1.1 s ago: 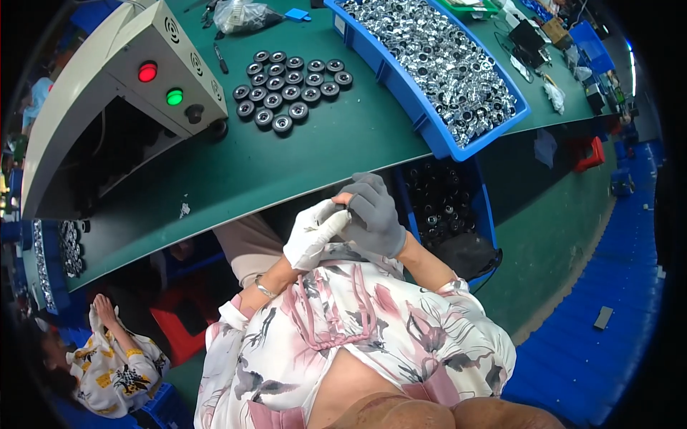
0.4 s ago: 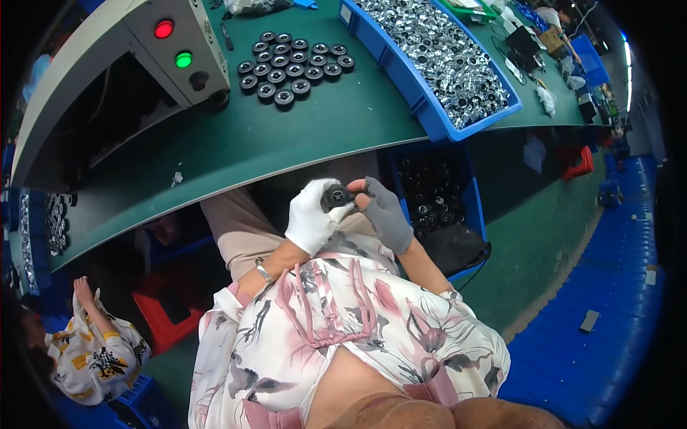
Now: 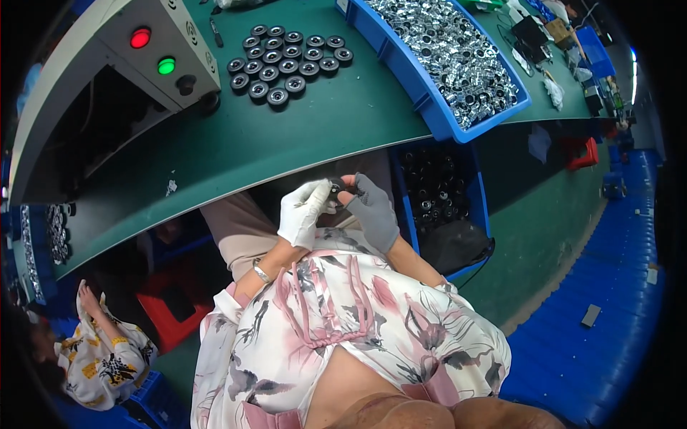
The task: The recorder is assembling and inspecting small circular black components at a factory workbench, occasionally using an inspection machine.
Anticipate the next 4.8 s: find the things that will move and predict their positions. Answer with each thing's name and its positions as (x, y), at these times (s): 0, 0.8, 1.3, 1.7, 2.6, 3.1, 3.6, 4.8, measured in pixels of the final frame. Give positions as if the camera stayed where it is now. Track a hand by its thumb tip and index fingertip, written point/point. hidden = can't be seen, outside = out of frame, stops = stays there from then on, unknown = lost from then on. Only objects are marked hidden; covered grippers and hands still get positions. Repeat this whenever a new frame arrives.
black wheel with chrome hub: (334, 191) (337, 188) (340, 195) (349, 195) hidden hidden hidden hidden
black wheel with chrome hub: (328, 65) (328, 65) (328, 65) (328, 65) (328, 65) (334, 71) (341, 144) (328, 207)
left hand: (329, 188)/(333, 182) (334, 185)/(336, 183) (334, 194)/(338, 183) (344, 203)/(340, 179) (354, 210)/(351, 181) (334, 201)/(329, 178) (347, 168)/(332, 126) (335, 222)/(330, 192)
right hand: (344, 193)/(339, 184) (340, 197)/(340, 195) (350, 189)/(348, 197) (350, 184)/(351, 193) (417, 175)/(418, 159) (335, 80)/(337, 66) (359, 135)/(332, 130) (333, 207)/(318, 205)

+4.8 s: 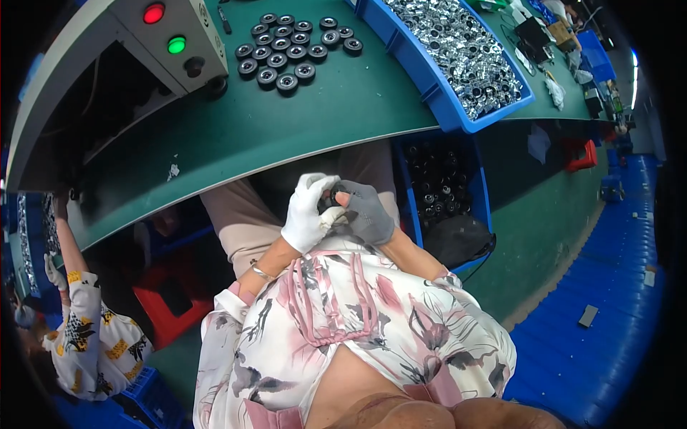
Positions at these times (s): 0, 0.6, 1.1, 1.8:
black wheel with chrome hub: (334, 195) (323, 209) (320, 198) (323, 199)
left hand: (340, 212)/(336, 181) (326, 216)/(326, 195) (317, 208)/(321, 182) (327, 207)/(324, 184)
right hand: (340, 195)/(323, 193) (321, 215)/(316, 210) (316, 203)/(317, 203) (328, 191)/(318, 205)

